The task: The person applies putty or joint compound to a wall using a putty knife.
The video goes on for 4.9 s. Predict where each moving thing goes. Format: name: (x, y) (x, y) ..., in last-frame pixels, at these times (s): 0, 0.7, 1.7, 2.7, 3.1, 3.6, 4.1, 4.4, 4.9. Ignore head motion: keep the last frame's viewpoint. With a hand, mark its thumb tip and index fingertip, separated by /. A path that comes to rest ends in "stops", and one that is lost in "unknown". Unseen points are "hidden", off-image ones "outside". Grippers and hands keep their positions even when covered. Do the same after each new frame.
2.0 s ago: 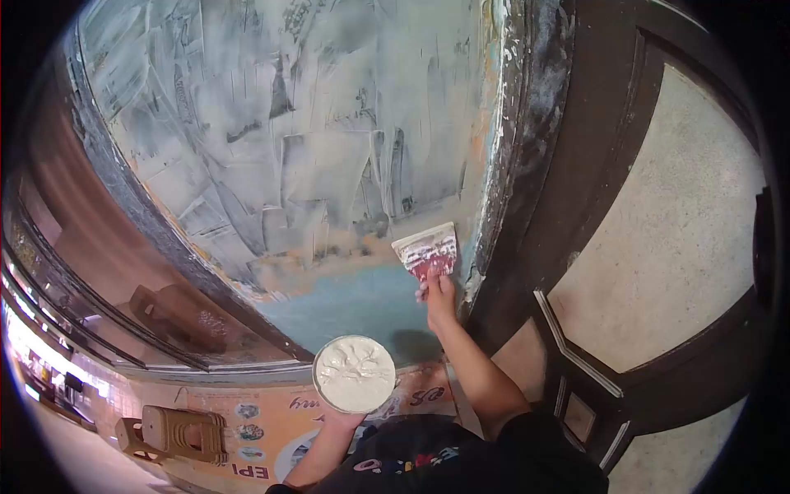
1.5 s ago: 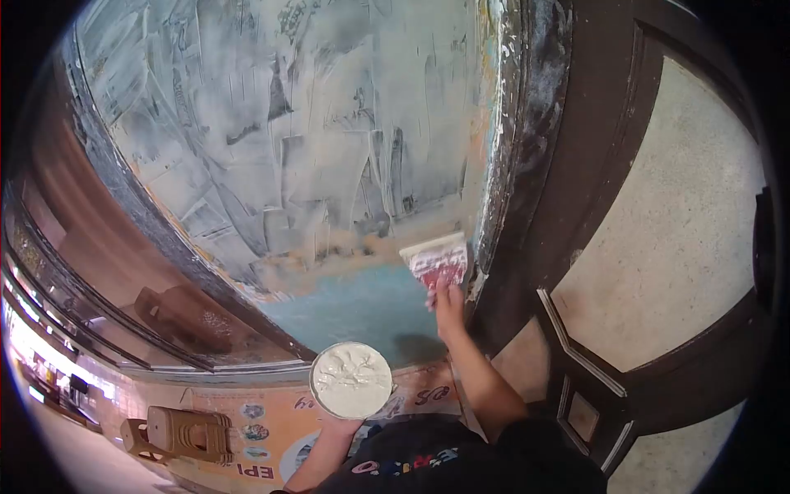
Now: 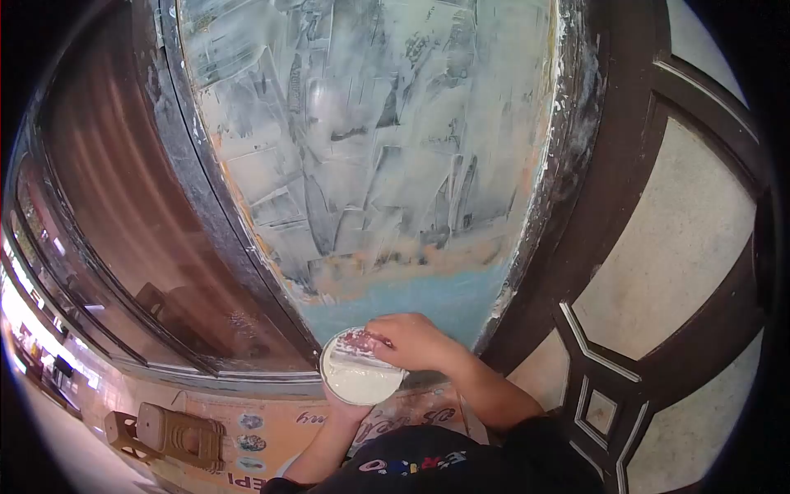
wide red putty knife: (363, 347) (401, 283) (430, 287) (426, 281) (414, 320) (412, 316) (429, 314) (433, 268) (441, 292)
round tub of white putty: (362, 368) (310, 350) (343, 358) (358, 365) (359, 369) (364, 363) (359, 362) stops
left hand: (327, 357)/(354, 337) (279, 342)/(307, 321) (311, 347)/(341, 332) (324, 357)/(355, 340) (325, 362)/(350, 344) (333, 355)/(360, 337) unknown
right hand: (375, 344)/(376, 334) (413, 293)/(408, 297) (443, 285)/(437, 289) (433, 288)/(428, 296) (425, 330)/(419, 339) (436, 318)/(424, 299) (440, 318)/(440, 304) (439, 280)/(438, 274) (447, 300)/(442, 297)

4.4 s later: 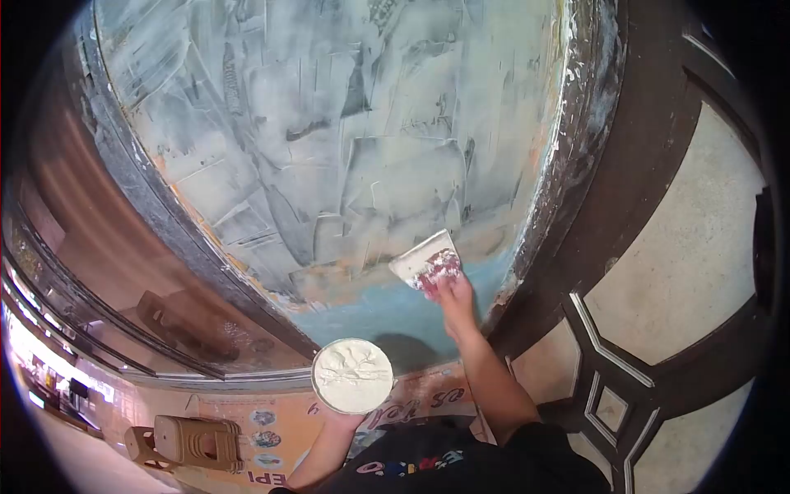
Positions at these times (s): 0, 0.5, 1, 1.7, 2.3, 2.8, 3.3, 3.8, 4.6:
wide red putty knife: (430, 266) (440, 289) (436, 313) (378, 119) (346, 177) outside hidden outside outside
round tub of white putty: (352, 377) (351, 377) (357, 374) (351, 372) (346, 377) (341, 379) (340, 376) (335, 370) (335, 363)
left hand: (318, 368)/(346, 348) (316, 368)/(344, 348) (322, 366)/(351, 348) (312, 366)/(340, 341) (309, 372)/(336, 346) (306, 375)/(335, 348) (304, 371)/(331, 347) (302, 363)/(326, 342) (305, 358)/(328, 339)
right hand: (437, 279)/(436, 271) (448, 298)/(442, 294) (445, 321)/(441, 316) (397, 104)/(401, 92) (370, 129)/(368, 122) outside unknown

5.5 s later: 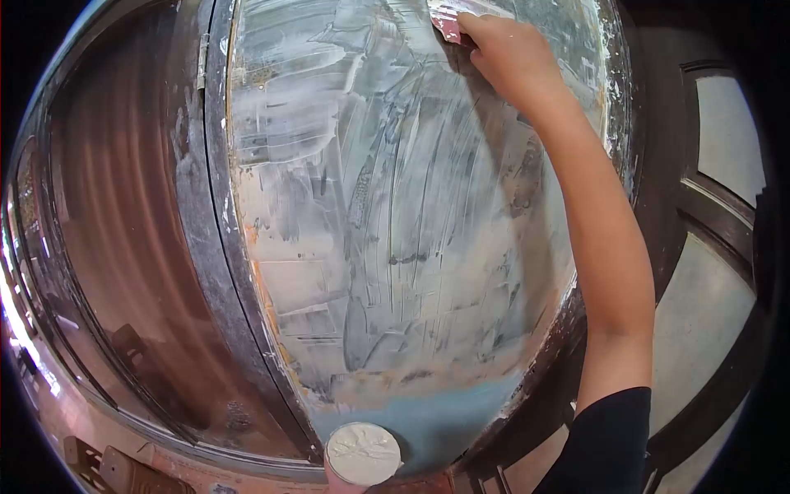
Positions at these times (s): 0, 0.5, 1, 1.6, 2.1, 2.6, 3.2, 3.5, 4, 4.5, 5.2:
wide red putty knife: (457, 20) outside (426, 26) (479, 116) (415, 381) (423, 411) (399, 367) (403, 430) (416, 413) (449, 262) (404, 352)
round tub of white putty: (363, 453) (363, 464) (342, 480) (353, 474) (352, 480) (355, 486) (361, 488) outside (355, 488) (360, 483) (352, 484)
left hand: (332, 434)/(359, 419) (333, 454)/(363, 440) (329, 477)/(343, 452) (319, 465)/(348, 448) (315, 470)/(348, 453) (322, 477)/(353, 461) (323, 478)/(355, 462) (309, 488)/(340, 472) (320, 477)/(352, 463) (324, 472)/(356, 457) (314, 475)/(347, 459)
right hand: (480, 46)/(472, 30) (522, 17)/outside (463, 65)/(437, 45) (502, 166)/(484, 149) (436, 391)/(422, 385) (436, 422)/(425, 415) (407, 386)/(395, 378) (417, 438)/(405, 433) (425, 428)/(414, 420) (453, 308)/(439, 292) (408, 386)/(396, 375)

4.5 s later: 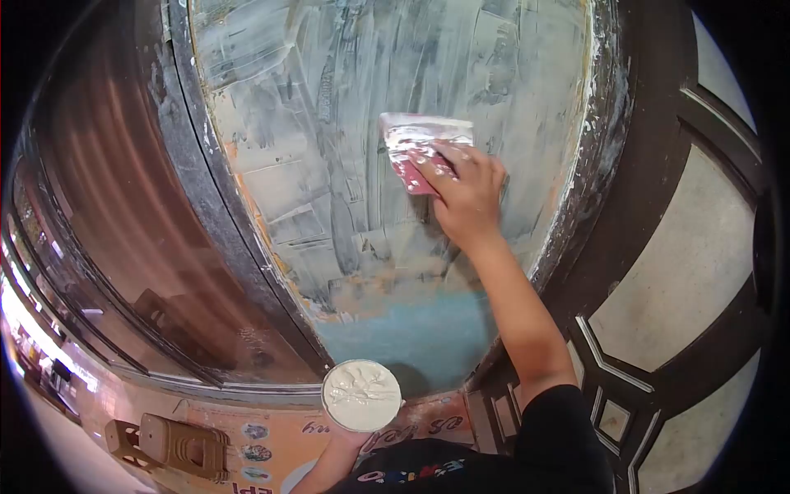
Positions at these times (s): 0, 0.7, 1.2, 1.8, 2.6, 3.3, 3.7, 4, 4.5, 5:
wide red putty knife: (425, 149) (392, 248) (391, 358) (335, 322) (363, 335) (383, 331) (406, 330) (415, 329) (450, 319) (416, 312)
round tub of white putty: (362, 395) (354, 397) (332, 411) (308, 410) (308, 403) (342, 376) (365, 371) (378, 368) (390, 371) (397, 364)
left hand: (327, 386)/(357, 368) (318, 390)/(348, 369) (298, 405)/(324, 384) (279, 403)/(301, 386) (278, 394)/(302, 378) (307, 368)/(338, 346) (329, 364)/(362, 340) (341, 362)/(372, 338) (356, 364)/(388, 340) (364, 355)/(394, 331)
right hand: (435, 197)/(416, 178) (400, 284)/(384, 272) (402, 367)/(386, 361) (342, 333)/(328, 329) (371, 341)/(372, 331) (397, 344)/(405, 332) (420, 344)/(427, 332) (430, 341)/(432, 332) (465, 331)/(460, 318) (436, 307)/(426, 296)

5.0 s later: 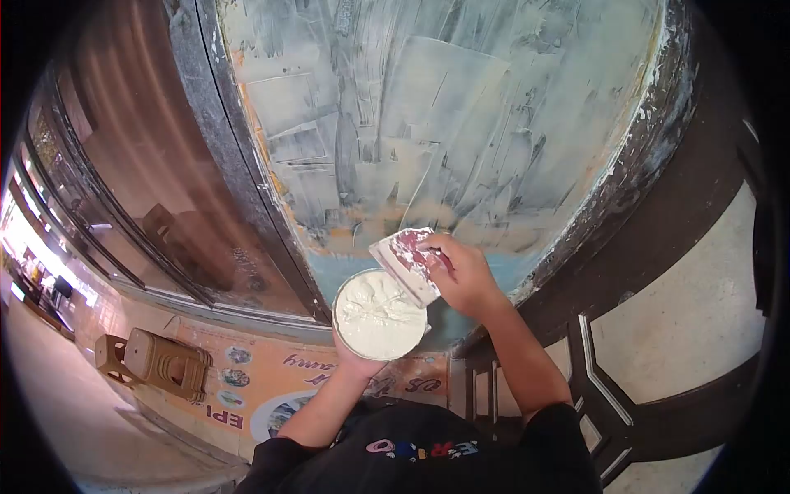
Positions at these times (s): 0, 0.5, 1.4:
wide red putty knife: (410, 262) (385, 270) (330, 298)
round tub of white putty: (379, 315) (355, 310) (304, 299)
left hand: (345, 297)/(383, 278) (312, 297)/(350, 276) (267, 290)/(299, 265)
right hand: (433, 262)/(424, 247) (400, 272)/(392, 262) (357, 313)/(349, 312)

